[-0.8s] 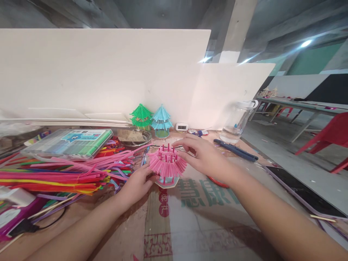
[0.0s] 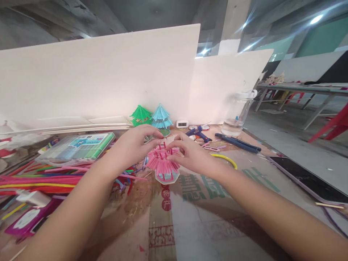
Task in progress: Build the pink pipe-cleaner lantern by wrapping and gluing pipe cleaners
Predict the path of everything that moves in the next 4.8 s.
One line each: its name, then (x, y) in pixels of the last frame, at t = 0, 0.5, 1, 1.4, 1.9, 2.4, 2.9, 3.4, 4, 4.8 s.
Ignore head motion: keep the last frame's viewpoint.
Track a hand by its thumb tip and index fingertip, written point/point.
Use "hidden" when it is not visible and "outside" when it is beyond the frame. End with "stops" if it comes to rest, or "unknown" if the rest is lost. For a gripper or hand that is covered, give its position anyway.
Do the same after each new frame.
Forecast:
pink pipe-cleaner lantern: (165, 162) (164, 164) (172, 164) stops
left hand: (158, 140)/(161, 141) (166, 146)/(170, 146) (168, 150)/(172, 149) (168, 146)/(169, 143) (166, 139)/(168, 142) (158, 134)/(157, 141) (169, 148)/(173, 148) (169, 149)/(171, 151) stops
right hand: (167, 156)/(164, 152) (167, 155)/(167, 157) (174, 154)/(170, 152) (181, 138)/(170, 135) (172, 152)/(158, 153) (177, 148)/(173, 145) (172, 156)/(171, 157) (173, 157)/(173, 160) (174, 158)/(173, 160) (176, 157)/(173, 159)

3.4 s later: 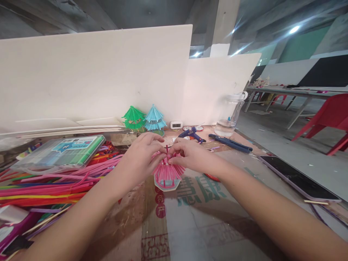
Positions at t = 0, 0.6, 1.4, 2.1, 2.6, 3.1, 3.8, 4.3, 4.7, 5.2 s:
left hand: (163, 152)/(166, 154) (164, 153)/(167, 155) (161, 153)/(165, 155) (162, 152)/(165, 155) (160, 150)/(167, 148) (151, 134)/(154, 140) (162, 152)/(166, 152) (161, 153)/(165, 156) stops
right hand: (168, 161)/(168, 163) (169, 161)/(168, 164) (171, 161)/(168, 163) (176, 144)/(169, 144) (196, 120)/(188, 123) (184, 130)/(183, 137) (179, 150)/(166, 156) (180, 152)/(167, 158) (174, 155)/(168, 155) (174, 155)/(171, 160)

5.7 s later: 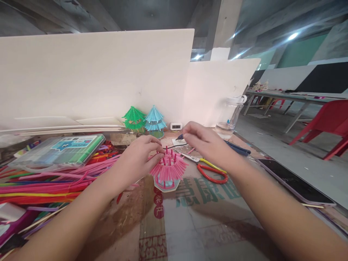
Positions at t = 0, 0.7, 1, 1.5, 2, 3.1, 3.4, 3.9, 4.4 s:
long pink pipe cleaner: (201, 150) (201, 150) (201, 150) (201, 150) (201, 150) (194, 143) (192, 141) (197, 127) (199, 128)
left hand: (161, 153)/(164, 156) (168, 150)/(169, 143) (166, 148)/(168, 147) (160, 161)/(169, 149) (167, 158)/(165, 140) (161, 158)/(165, 143) (160, 158)/(165, 143) (161, 143)/(165, 142) (157, 142)/(155, 147)
right hand: (184, 135)/(185, 142) (172, 148)/(166, 155) (170, 150)/(170, 162) (185, 130)/(190, 144) (188, 135)/(189, 142) (182, 142)/(180, 145) (191, 126)/(191, 127) (184, 130)/(184, 134) (184, 137)/(176, 139)

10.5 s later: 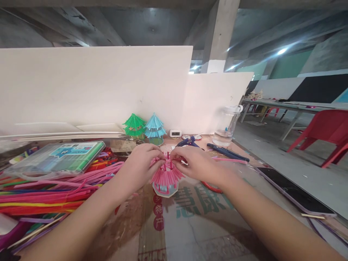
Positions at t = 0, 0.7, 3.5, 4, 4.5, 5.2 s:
long pink pipe cleaner: (214, 159) (212, 160) (183, 135) hidden hidden hidden
short pink pipe-cleaner piece: hidden hidden hidden hidden (159, 147) (142, 132)
red and yellow scissors: (209, 186) (209, 186) hidden (175, 168) (180, 172) (200, 162)
left hand: (163, 160)/(164, 162) (165, 160)/(168, 157) (140, 131)/(142, 138) (155, 142)/(151, 149) (161, 147)/(158, 153) (144, 134)/(142, 134)

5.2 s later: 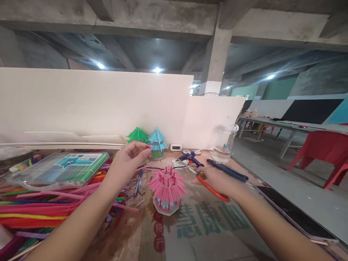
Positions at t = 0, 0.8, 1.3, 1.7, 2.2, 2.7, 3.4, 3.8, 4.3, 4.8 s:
short pink pipe-cleaner piece: (151, 147) (154, 153) (157, 158) (161, 168) hidden hidden hidden hidden hidden hidden
red and yellow scissors: (202, 178) (193, 189) stops
blue hot glue gun: (189, 157) (188, 157) (192, 153) (202, 149) (199, 167) stops
left hand: (153, 150)/(150, 149) (156, 156)/(155, 154) (157, 161)/(159, 161) (160, 170)/(164, 168) (164, 172)/(165, 176) stops
right hand: (194, 180)/(195, 176) (190, 164)/(191, 158) (190, 160)/(192, 161) (198, 158)/(194, 161) (194, 177)/(193, 184) (194, 180)/(195, 182) (192, 181)/(190, 174) (192, 181)/(193, 178) (192, 179)/(190, 178) (196, 180)/(200, 186)

